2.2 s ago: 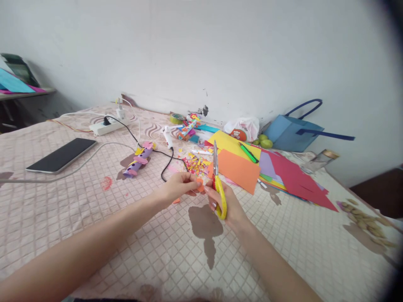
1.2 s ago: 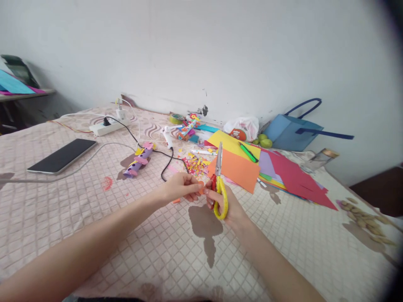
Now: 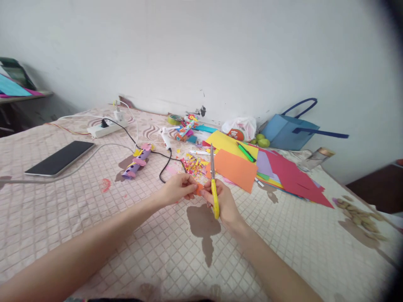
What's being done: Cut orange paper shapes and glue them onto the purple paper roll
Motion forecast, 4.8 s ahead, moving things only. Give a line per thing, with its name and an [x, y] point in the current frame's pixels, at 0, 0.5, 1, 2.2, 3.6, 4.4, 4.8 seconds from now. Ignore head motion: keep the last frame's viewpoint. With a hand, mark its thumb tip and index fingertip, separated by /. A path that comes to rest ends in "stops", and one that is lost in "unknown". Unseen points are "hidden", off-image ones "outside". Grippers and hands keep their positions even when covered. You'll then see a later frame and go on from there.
yellow and red handled scissors: [213, 181] [212, 182] [219, 179] [218, 180] [208, 190] stops
folded orange paper cutout: [199, 190] [199, 190] [198, 187] [201, 186] [185, 160] [182, 158] [182, 158]
left hand: [200, 187]/[198, 189] [203, 185]/[196, 189] [197, 188]/[198, 182] [198, 187]/[201, 183] [188, 162]/[184, 166] [185, 159]/[181, 163] [186, 159]/[180, 164]
right hand: [200, 192]/[206, 188] [198, 193]/[205, 188] [204, 187]/[208, 185] [203, 190]/[207, 185] [201, 189]/[199, 199] [197, 197]/[206, 205] [198, 199]/[206, 203]

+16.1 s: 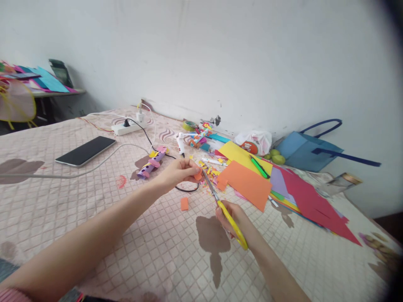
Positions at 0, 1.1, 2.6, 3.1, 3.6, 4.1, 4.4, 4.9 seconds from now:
yellow and red handled scissors: [220, 204] [222, 203] [230, 193] [225, 194] [229, 195] [229, 194] [230, 190] [227, 189]
folded orange paper cutout: [198, 175] [196, 178] [211, 197] [184, 179] [182, 178] [183, 176] [182, 169] [199, 176]
left hand: [203, 171]/[198, 173] [201, 173]/[197, 174] [217, 200]/[209, 202] [184, 176]/[180, 179] [184, 184]/[182, 184] [182, 177]/[183, 176] [182, 173]/[184, 174] [203, 180]/[204, 177]
right hand: [213, 212]/[219, 217] [215, 205]/[220, 218] [216, 199]/[221, 201] [213, 201]/[218, 202] [224, 194]/[217, 201] [222, 195]/[218, 200] [225, 196]/[228, 196] [228, 192]/[229, 192]

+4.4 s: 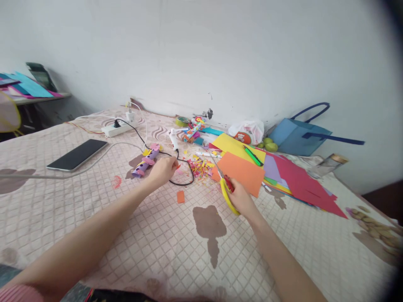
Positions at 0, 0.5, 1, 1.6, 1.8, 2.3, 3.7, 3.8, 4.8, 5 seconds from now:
folded orange paper cutout: [176, 164] [192, 169] [207, 182] [200, 180] [197, 177] [175, 168] stops
left hand: [176, 168]/[178, 169] [196, 172]/[197, 169] [207, 185]/[205, 184] [200, 178]/[195, 184] [194, 173]/[189, 179] [172, 164]/[174, 165] [183, 205]/[180, 202] [184, 204]/[181, 202] [174, 169]/[172, 164] [173, 168]/[171, 167]
right hand: [219, 186]/[222, 186] [221, 182]/[223, 182] [210, 185]/[208, 187] [212, 183]/[209, 190] [211, 184]/[208, 192] [212, 186]/[210, 193] [209, 188]/[208, 196] stops

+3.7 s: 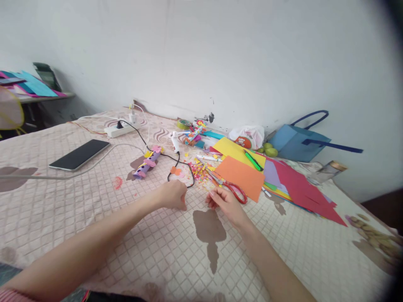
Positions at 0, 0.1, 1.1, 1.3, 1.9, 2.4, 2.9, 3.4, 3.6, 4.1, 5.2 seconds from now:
folded orange paper cutout: [176, 171] [176, 171] [177, 171] [177, 171] [205, 193] [207, 194] [207, 194] [205, 192] [204, 192] [203, 185] [205, 194]
left hand: [183, 208]/[181, 205] [184, 207]/[181, 205] [175, 171]/[173, 167] [174, 171]/[172, 169] [206, 193]/[202, 194] [206, 192]/[204, 195] [207, 196]/[203, 196] [207, 196]/[203, 197] [207, 195]/[203, 196] [205, 187]/[200, 189] [208, 203]/[206, 198]
right hand: [210, 192]/[208, 200] [210, 192]/[209, 199] [209, 192]/[208, 200] [210, 192]/[208, 200] [208, 196]/[207, 184] [210, 193]/[210, 187] [210, 191]/[210, 187] [207, 195]/[208, 187] [207, 195]/[208, 187] [210, 193]/[210, 188] [208, 192]/[210, 193]

